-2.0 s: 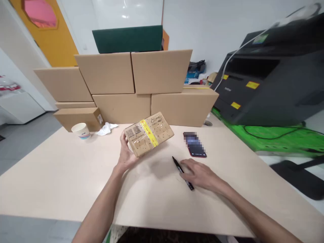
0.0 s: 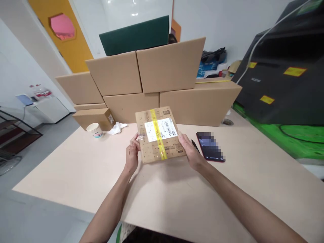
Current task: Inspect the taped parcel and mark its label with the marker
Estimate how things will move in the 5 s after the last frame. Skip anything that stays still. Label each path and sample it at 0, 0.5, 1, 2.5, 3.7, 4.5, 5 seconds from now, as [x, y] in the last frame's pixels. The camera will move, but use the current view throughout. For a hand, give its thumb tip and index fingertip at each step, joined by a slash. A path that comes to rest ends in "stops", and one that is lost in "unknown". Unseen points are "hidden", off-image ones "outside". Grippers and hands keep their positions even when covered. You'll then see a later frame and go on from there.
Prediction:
cardboard parcel with yellow tape: [159, 134] [161, 136] [157, 136] [165, 141] [159, 137] [166, 145] [171, 147]
right hand: [178, 133]/[169, 133] [188, 130]/[170, 129] [182, 145]/[176, 124] [185, 128]/[175, 126] [171, 144]/[168, 129] [175, 140]/[180, 125] [181, 141]/[181, 121]

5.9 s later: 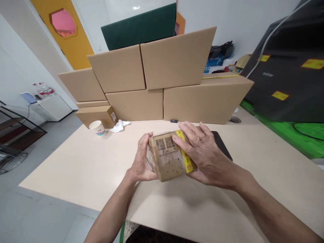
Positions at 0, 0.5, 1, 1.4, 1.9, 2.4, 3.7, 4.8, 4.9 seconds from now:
cardboard parcel with yellow tape: [170, 155] [172, 145] [170, 132] [167, 135] [168, 137] [175, 140] [178, 144] [178, 148] [178, 148]
left hand: [164, 175]/[148, 133] [159, 160]/[142, 126] [149, 155]/[147, 135] [154, 153]/[142, 127] [155, 155]/[141, 126] unknown
right hand: [182, 163]/[171, 137] [186, 160]/[187, 126] [189, 153]/[195, 111] [181, 149]/[183, 119] [184, 150]/[184, 120] [200, 140]/[199, 124] [213, 143]/[199, 132] [209, 145]/[200, 129] [209, 145]/[199, 130]

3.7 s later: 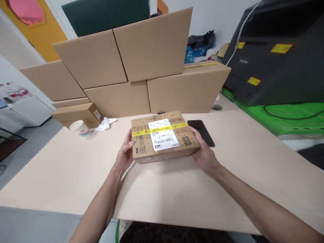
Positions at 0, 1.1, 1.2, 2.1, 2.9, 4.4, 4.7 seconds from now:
cardboard parcel with yellow tape: [164, 137] [163, 141] [163, 141] [181, 126] [176, 138] [161, 131] [164, 139]
left hand: [134, 141]/[136, 128] [139, 145]/[140, 128] [140, 145]/[140, 129] [143, 149]/[152, 137] [143, 144]/[148, 137] [138, 141]/[134, 136] [137, 140]/[139, 133]
right hand: [195, 132]/[183, 123] [191, 134]/[184, 120] [191, 135]/[183, 121] [194, 135]/[188, 123] [189, 138]/[180, 127] [183, 143]/[181, 124] [188, 143]/[182, 122]

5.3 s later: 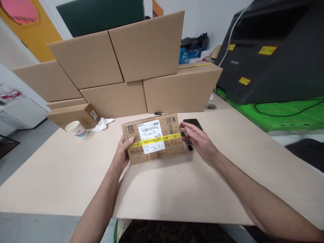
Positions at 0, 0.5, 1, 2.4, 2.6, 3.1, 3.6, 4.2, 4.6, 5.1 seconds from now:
cardboard parcel with yellow tape: [153, 138] [145, 133] [146, 134] [147, 136] [147, 135] [147, 135] [147, 135] [147, 134] [148, 134] [153, 138]
black marker pen: [188, 143] [186, 139] [182, 141] [163, 136] [178, 134] [175, 141] [156, 148] [175, 153] [170, 162] [170, 162]
left hand: [134, 137]/[134, 130] [127, 132]/[129, 130] [128, 132]/[130, 130] [129, 133]/[131, 130] [129, 133]/[131, 130] [129, 133]/[131, 129] [129, 133]/[131, 129] [129, 132]/[132, 129] [128, 132]/[132, 130] [128, 138]/[133, 130]
right hand: [186, 129]/[180, 124] [193, 139]/[180, 140] [184, 139]/[181, 143] [163, 127]/[164, 134] [174, 124]/[175, 130] [175, 130]/[174, 133] [172, 131]/[170, 137] [180, 147]/[175, 148] [181, 138]/[174, 138] [179, 146]/[175, 125]

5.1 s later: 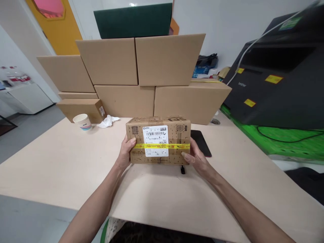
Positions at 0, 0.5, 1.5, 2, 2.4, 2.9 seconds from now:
cardboard parcel with yellow tape: [158, 141] [155, 140] [145, 140] [141, 138] [146, 141] [155, 142]
black marker pen: [183, 169] [183, 169] [183, 169] [145, 163] [182, 154] [180, 160]
left hand: [135, 138]/[139, 131] [139, 137]/[138, 128] [129, 136]/[129, 127] [125, 135]/[124, 126] [129, 136]/[126, 126] [136, 135]/[133, 129]
right hand: [184, 154]/[181, 132] [183, 143]/[170, 142] [160, 171]/[166, 162] [147, 175]/[142, 164] [183, 162]/[179, 157] [191, 144]/[205, 136]

